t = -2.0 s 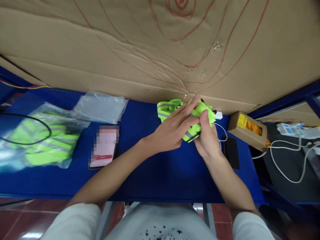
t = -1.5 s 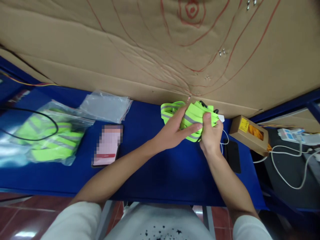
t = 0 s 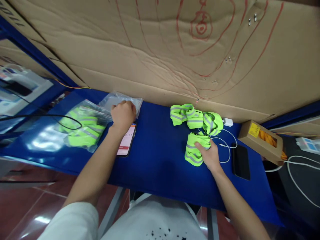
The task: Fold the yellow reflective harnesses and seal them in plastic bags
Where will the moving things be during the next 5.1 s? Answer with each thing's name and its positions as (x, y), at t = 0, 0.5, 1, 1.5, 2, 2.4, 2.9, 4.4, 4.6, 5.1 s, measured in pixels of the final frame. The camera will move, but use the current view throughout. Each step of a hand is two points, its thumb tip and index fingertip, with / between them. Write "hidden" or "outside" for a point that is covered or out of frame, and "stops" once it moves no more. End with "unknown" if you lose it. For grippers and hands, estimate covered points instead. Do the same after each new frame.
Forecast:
yellow reflective harness: (195, 149) (194, 148) (195, 155) (194, 166) (193, 163) (193, 158) (191, 156) (185, 141) (182, 136) (182, 140)
clear plastic zip bag: (122, 104) (124, 98) (164, 137) (166, 136) (180, 128) (191, 125) (184, 127) (182, 128) (177, 122) (175, 125)
left hand: (133, 106)/(133, 107) (130, 103)/(129, 103) (183, 143)/(180, 147) (186, 154)/(187, 153) (184, 153)/(189, 154) (182, 146)/(181, 128) (191, 155)/(188, 135) (189, 151)/(185, 133) (186, 147)/(179, 127) (186, 147)/(181, 130)
right hand: (195, 142)/(198, 138) (193, 142)/(195, 138) (189, 147)/(192, 145) (185, 159)/(187, 141) (186, 155)/(188, 144) (190, 152)/(195, 142) (190, 150)/(197, 138) (199, 144)/(199, 134) (192, 144)/(192, 139) (189, 149)/(187, 138)

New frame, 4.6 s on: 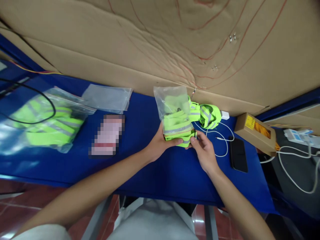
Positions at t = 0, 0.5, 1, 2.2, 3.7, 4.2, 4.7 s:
yellow reflective harness: (178, 129) (179, 133) (182, 134) (183, 131) (163, 163) (170, 163) (170, 161)
clear plastic zip bag: (174, 111) (171, 115) (181, 114) (173, 120) (163, 164) (170, 162) (170, 159)
left hand: (184, 141)/(176, 120) (185, 140)/(177, 123) (188, 143)/(186, 131) (188, 143)/(192, 139) (178, 149)/(182, 140) (177, 140)/(183, 141) (176, 140)/(177, 129)
right hand: (191, 138)/(190, 132) (188, 143)/(184, 131) (190, 139)/(188, 128) (190, 140)/(192, 132) (182, 153)/(177, 140) (191, 143)/(194, 150) (188, 142)/(191, 145)

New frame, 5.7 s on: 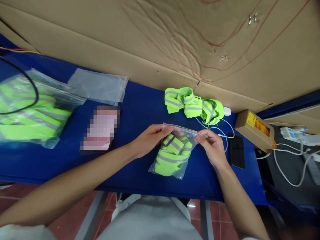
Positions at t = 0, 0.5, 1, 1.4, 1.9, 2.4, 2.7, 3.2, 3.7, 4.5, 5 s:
yellow reflective harness: (173, 155) (173, 160) (170, 162) (170, 167) (170, 168) (168, 172) (164, 173) (179, 158) (99, 86) (95, 79) (90, 78)
clear plastic zip bag: (173, 152) (173, 157) (170, 160) (170, 165) (170, 166) (167, 172) (163, 176) (180, 156) (104, 77) (99, 79) (94, 79)
clear plastic zip bag: hidden hidden hidden hidden hidden hidden hidden hidden hidden (155, 145) (146, 117)
left hand: (176, 128)/(181, 133) (178, 130)/(183, 136) (176, 129)/(182, 135) (179, 134)/(184, 139) (181, 136)/(183, 140) (181, 142)/(179, 144) (181, 145)/(176, 149) (190, 161)/(188, 133) (103, 108)/(56, 69) (105, 80)/(102, 62) (149, 128)/(156, 118)
right hand: (197, 135)/(197, 137) (192, 139)/(193, 141) (189, 142)/(192, 146) (187, 145)/(189, 148) (184, 144)/(185, 146) (181, 147)/(182, 150) (179, 149)/(181, 153) (195, 139)/(192, 144) (168, 138)/(164, 136) (182, 133)/(175, 128) (187, 112)/(192, 96)

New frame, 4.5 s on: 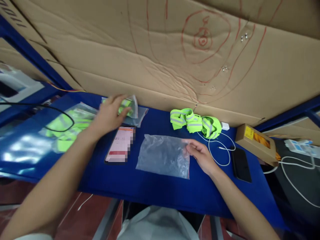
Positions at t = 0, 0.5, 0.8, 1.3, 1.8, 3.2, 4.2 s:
clear plastic zip bag: (164, 156) (155, 133) (155, 122) (152, 122) stops
yellow reflective harness: (186, 120) (186, 120) (186, 119) (195, 160) (208, 191) (175, 192) (202, 208)
left hand: (130, 108)/(129, 97) (159, 142)/(164, 133) (166, 144)/(176, 133) (171, 143)/(175, 132) (193, 206)/(196, 209) (191, 174)/(191, 160) (218, 199)/(216, 185)
right hand: (185, 145)/(180, 141) (189, 128)/(192, 115) (189, 130)/(193, 117) (215, 152)/(211, 152) (221, 152)/(209, 159) (199, 161)/(191, 153) (223, 198)/(215, 192)

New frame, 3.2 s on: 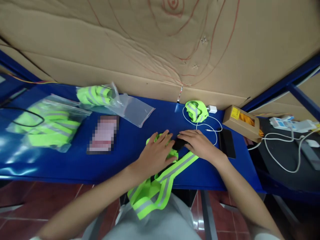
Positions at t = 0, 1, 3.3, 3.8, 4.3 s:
yellow reflective harness: (160, 173) (177, 182) hidden hidden (165, 160)
left hand: (177, 156)/(177, 144) (191, 171)/(195, 162) unknown
right hand: (185, 144)/(177, 137) (200, 172)/(189, 166) unknown

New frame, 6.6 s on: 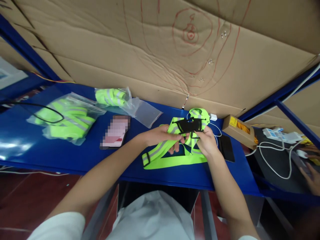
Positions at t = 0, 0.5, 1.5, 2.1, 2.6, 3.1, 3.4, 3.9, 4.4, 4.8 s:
yellow reflective harness: (178, 143) (179, 142) (184, 149) (182, 153) (181, 156) (193, 153) (177, 156) (178, 155) (180, 151) (179, 149)
left hand: (183, 138)/(184, 142) (186, 133)/(187, 125) (193, 145)/(196, 144) (190, 150)/(199, 152) (193, 145)/(194, 141) (207, 165)/(218, 162) (186, 132)/(196, 148) (187, 143)/(193, 143) (188, 147)/(190, 143) (189, 149)/(191, 144)
right hand: (192, 129)/(191, 129) (186, 136)/(183, 126) (199, 129)/(205, 120) (196, 146)/(190, 136) (189, 139)/(188, 130) (212, 142)/(216, 125) (193, 139)/(185, 130) (190, 136)/(183, 131) (190, 141)/(189, 134) (192, 140)/(193, 132)

